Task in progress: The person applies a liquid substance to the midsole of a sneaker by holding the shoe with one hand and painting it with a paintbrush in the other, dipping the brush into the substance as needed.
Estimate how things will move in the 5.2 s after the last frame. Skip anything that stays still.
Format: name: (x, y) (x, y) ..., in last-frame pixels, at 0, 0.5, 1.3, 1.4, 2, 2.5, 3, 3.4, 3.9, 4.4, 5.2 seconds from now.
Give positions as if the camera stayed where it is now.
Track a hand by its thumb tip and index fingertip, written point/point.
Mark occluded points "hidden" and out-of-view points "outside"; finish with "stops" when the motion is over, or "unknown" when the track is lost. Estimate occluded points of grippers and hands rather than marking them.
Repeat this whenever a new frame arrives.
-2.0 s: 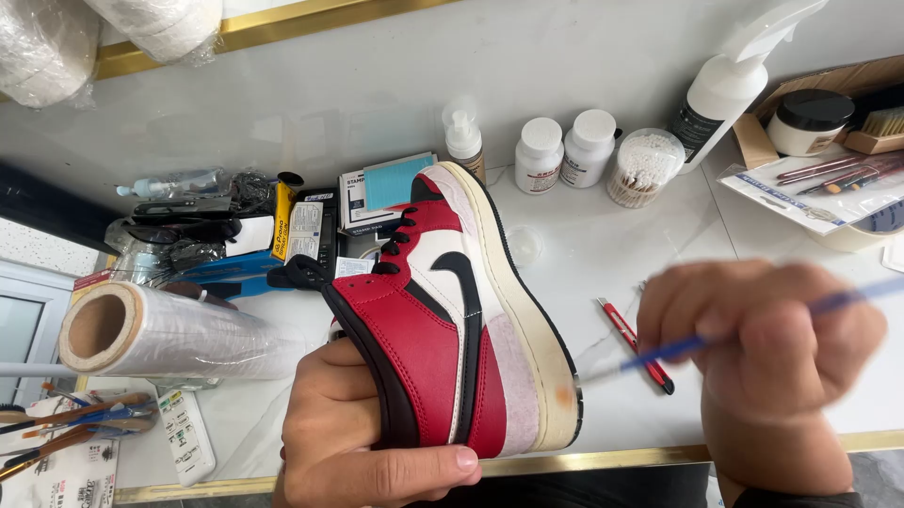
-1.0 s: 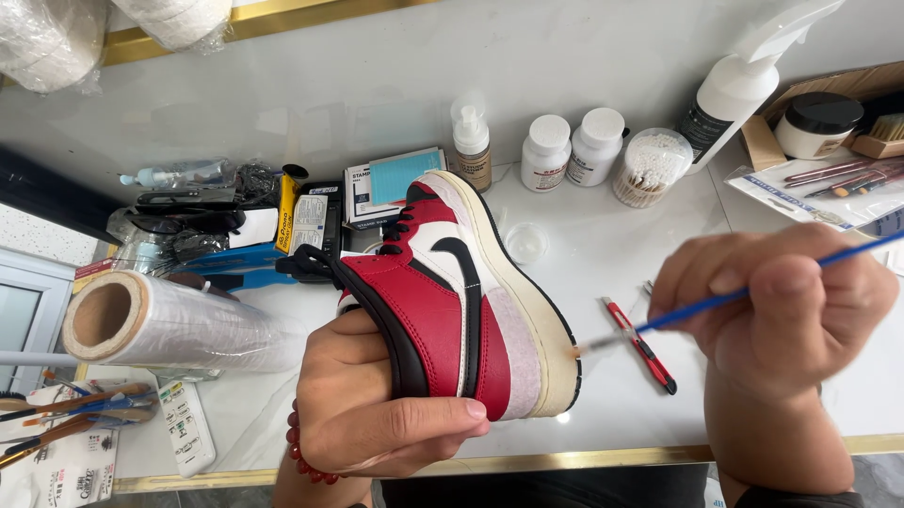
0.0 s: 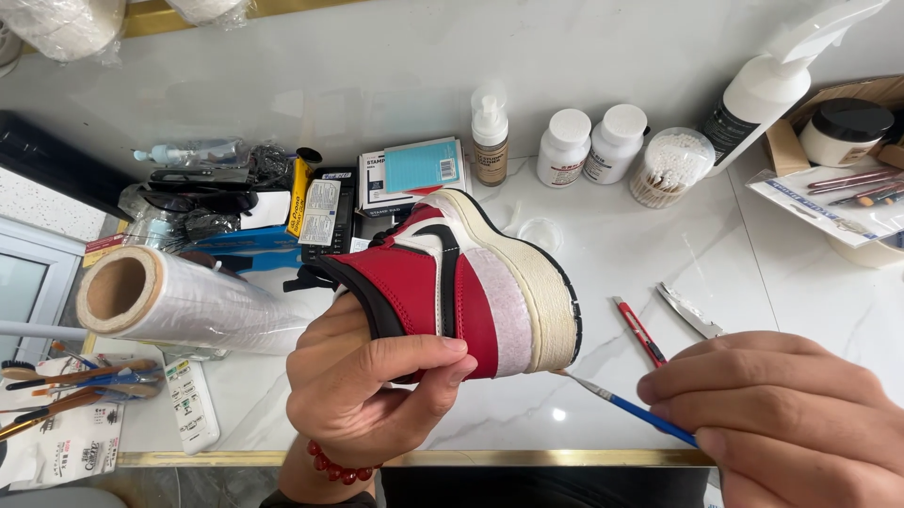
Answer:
red, white and black sneaker: (452, 291) (456, 291) (478, 299) (478, 299) (466, 292) (487, 300) (491, 310) (494, 321) stops
blue-handled paintbrush: (671, 429) (707, 437) (764, 384) (765, 355) (678, 446) (760, 344) (759, 309) (753, 293) (716, 281) (724, 293) (775, 343)
left hand: (465, 353)/(449, 342) (476, 357)/(457, 347) (511, 411)/(504, 397) (517, 417)/(509, 399) (494, 378)/(487, 370) (535, 420)/(528, 417) (527, 463)/(538, 441) (512, 481)/(537, 470) (515, 486)/(536, 480) (515, 478)/(533, 473) (523, 492)/(546, 484)
right hand: (675, 429)/(710, 417) (690, 437)/(728, 444) (878, 380)/(797, 364) (868, 347)/(788, 338) (699, 436)/(706, 434) (865, 348)/(799, 327) (805, 278)/(743, 312) (802, 242)/(755, 286) (744, 238)/(716, 292) (752, 265)/(712, 310) (856, 314)/(753, 341)

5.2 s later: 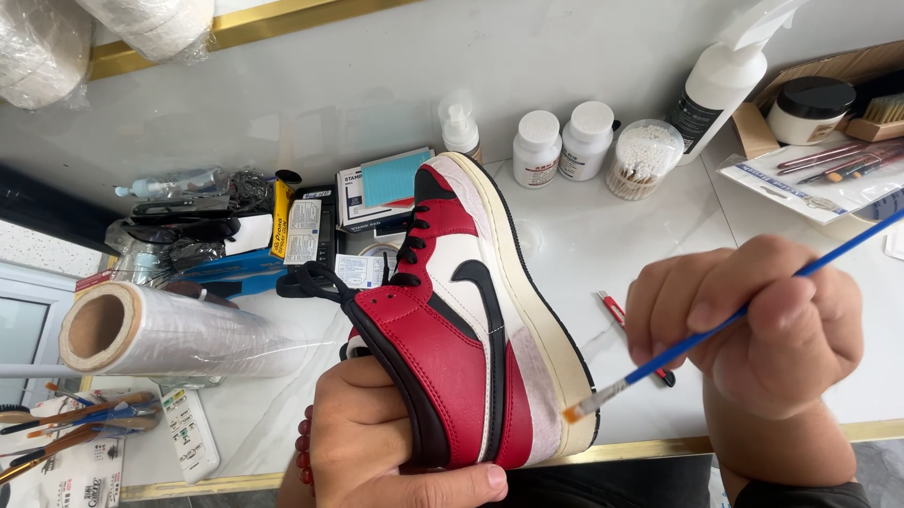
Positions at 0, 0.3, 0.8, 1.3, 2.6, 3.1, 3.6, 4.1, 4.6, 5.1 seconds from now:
red, white and black sneaker: (460, 325) (459, 327) (460, 330) (428, 300) (413, 254) (405, 255) (396, 254) (404, 254) stops
blue-handled paintbrush: (727, 320) (723, 304) (719, 297) (734, 209) (634, 251) (614, 263) (609, 262) (613, 271) (606, 284) (613, 287)
left hand: (496, 484)/(510, 473) (499, 485)/(508, 476) (498, 487)/(508, 478) (415, 373)/(408, 354) (432, 351)/(378, 320) (409, 352)/(355, 329) (377, 347)/(307, 319) (381, 343)/(321, 322) (386, 347)/(329, 332) (376, 343)/(321, 331)
right hand: (795, 285)/(709, 320) (788, 264)/(716, 298) (754, 267)/(700, 303) (903, 173)/(793, 205) (627, 260)/(645, 245) (600, 265)/(616, 253) (594, 262)/(615, 253) (613, 276)/(621, 266) (597, 287)/(610, 276) (612, 290)/(612, 276)

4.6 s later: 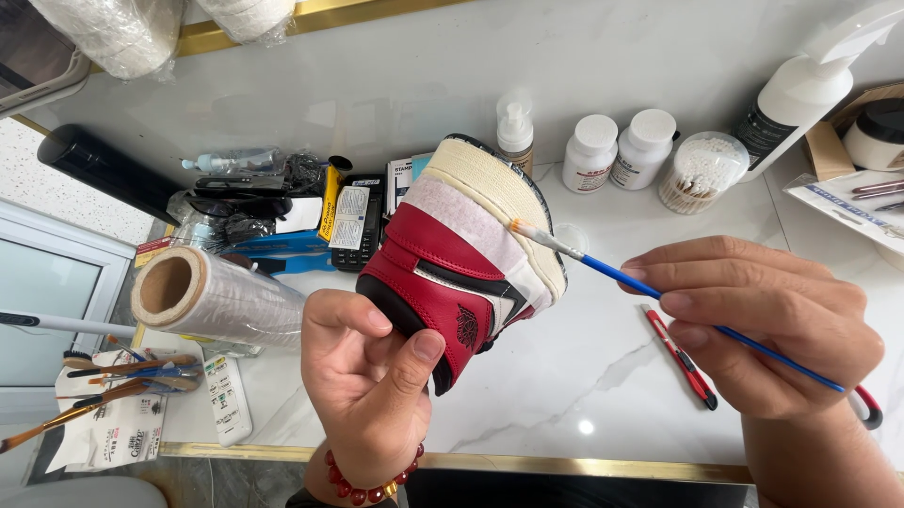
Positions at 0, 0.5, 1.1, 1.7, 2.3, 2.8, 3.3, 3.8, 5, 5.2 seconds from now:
red, white and black sneaker: (463, 254) (460, 250) (453, 249) (453, 251) (443, 247) (441, 246) (478, 262) (469, 258) (416, 236) (406, 235)
blue-handled paintbrush: (671, 302) (677, 306) (668, 305) (690, 313) (707, 317) (711, 326) (684, 296) (690, 296) (709, 316) (704, 313)
left hand: (432, 341)/(379, 320) (424, 337)/(372, 319) (388, 313)/(335, 293) (370, 304)/(328, 290) (358, 300)/(317, 303) (354, 301)/(312, 308) (413, 321)/(360, 323) (401, 314)/(351, 318) (315, 285)/(282, 315) (301, 288)/(271, 313)
right hand: (659, 304)/(677, 295) (676, 309)/(679, 294) (657, 306)/(657, 296) (678, 318)/(674, 298) (692, 320)/(683, 309) (699, 330)/(690, 320) (673, 298)/(684, 285) (685, 290)/(689, 282) (693, 314)/(678, 299) (694, 311)/(680, 298)

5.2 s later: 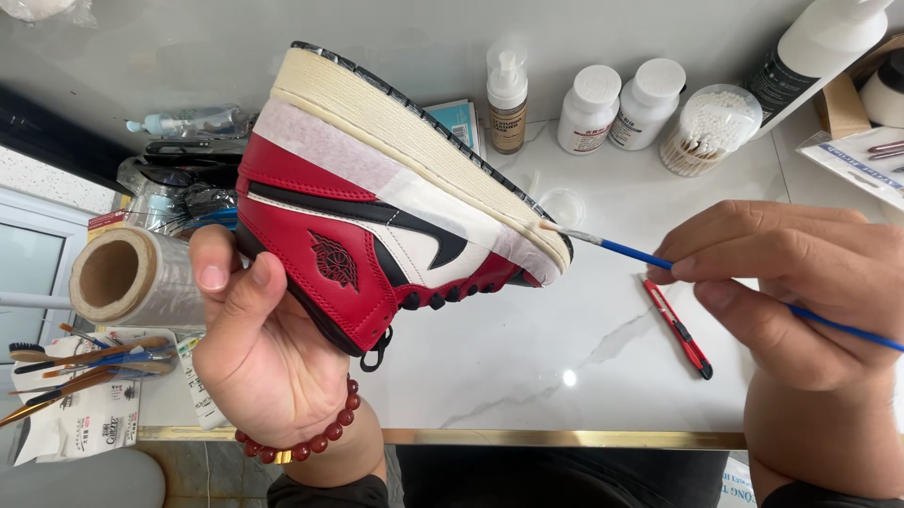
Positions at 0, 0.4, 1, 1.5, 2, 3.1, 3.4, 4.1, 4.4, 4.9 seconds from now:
red, white and black sneaker: (381, 200) (338, 199) (298, 198) (289, 197) (283, 202) (418, 249) (414, 205) (473, 38) (520, 77) (491, 155)
blue-handled paintbrush: (720, 282) (700, 278) (692, 267) (685, 264) (689, 256) (843, 123) (800, 182) (634, 293) (618, 322) (598, 322)
left hand: (260, 265)/(227, 295) (221, 272)/(181, 299) (162, 279)/(134, 317) (149, 284)/(124, 325) (138, 285)/(116, 326) (472, 396)/(422, 388) (479, 366)/(498, 381) (528, 297)/(526, 282) (537, 310)/(524, 291) (497, 308)/(560, 226)
right hand: (708, 280)/(694, 266) (689, 283)/(666, 269) (684, 271)/(666, 260) (674, 266)/(657, 256) (681, 259)/(663, 245) outside/(861, 144) (755, 254)/(752, 221) (529, 265)/(610, 323) (556, 289)/(613, 359) (565, 301)/(606, 351)

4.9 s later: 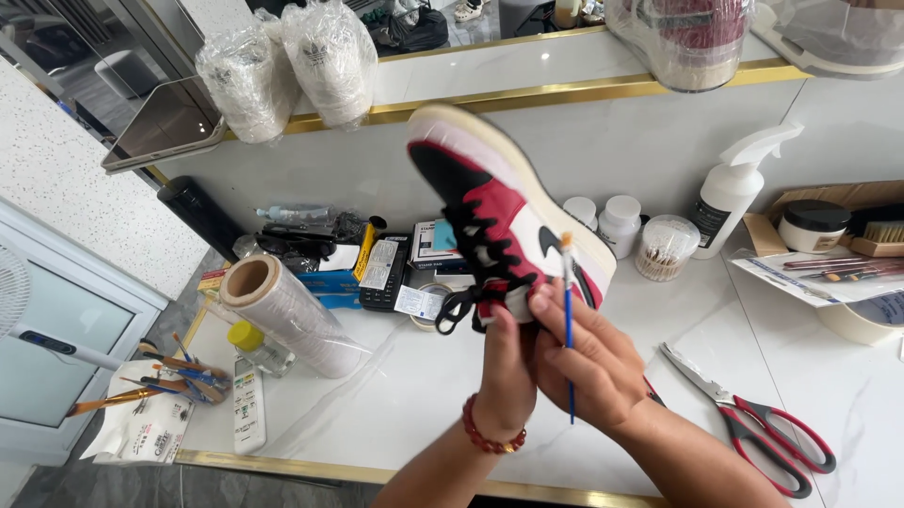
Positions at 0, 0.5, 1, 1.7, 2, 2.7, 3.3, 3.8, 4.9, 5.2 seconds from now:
red, white and black sneaker: (511, 226) (418, 245) (487, 297) (476, 286) (467, 282) (492, 331) (496, 352) (492, 355) (482, 318) (483, 314)
blue-handled paintbrush: (569, 325) (758, 349) (610, 301) (601, 296) (630, 284) (718, 302) (729, 317) (702, 295) (703, 310) (662, 302)
left hand: (508, 318)/(552, 282) (404, 328)/(408, 263) (457, 381)/(460, 356) (442, 369)/(452, 341) (439, 362)/(455, 323) (464, 423)/(476, 379) (483, 418)/(485, 404) (482, 423)/(483, 410) (458, 399)/(474, 353) (421, 384)/(461, 339)
right hand: (550, 312)/(573, 342) (814, 437)/(764, 356) (607, 289)/(603, 299) (595, 284)/(594, 296) (643, 271)/(627, 282) (809, 324)/(768, 301) (829, 323)/(786, 313) (771, 296)/(740, 288) (799, 340)/(755, 311) (694, 320)/(675, 294)

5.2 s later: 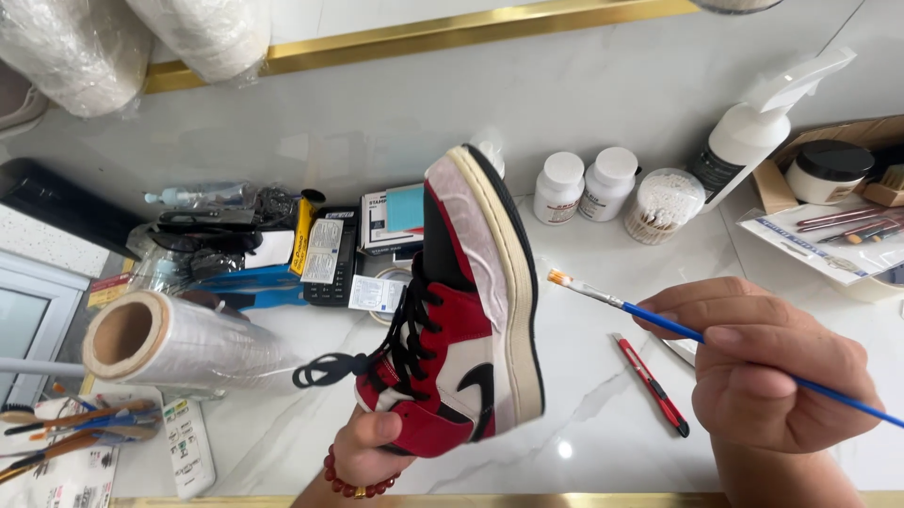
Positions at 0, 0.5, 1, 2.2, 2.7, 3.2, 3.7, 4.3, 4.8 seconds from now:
red, white and black sneaker: (459, 313) (442, 333) (444, 334) hidden hidden (463, 352) (458, 345) (446, 336) (429, 330)
blue-handled paintbrush: (720, 344) (638, 400) (692, 362) (746, 357) (745, 291) (767, 315) (701, 377) (649, 395) (649, 388)
left hand: (392, 420)/(436, 344) (355, 443)/(419, 371) (384, 461)/(423, 372) unknown
right hand: (782, 390)/(734, 325) (612, 382)/(616, 354) (761, 376)/(718, 351) (744, 338)/(706, 346) (773, 261)/(719, 282) (791, 285)/(728, 304) (682, 359)/(662, 355) (610, 388)/(611, 355) (640, 384)/(617, 359)

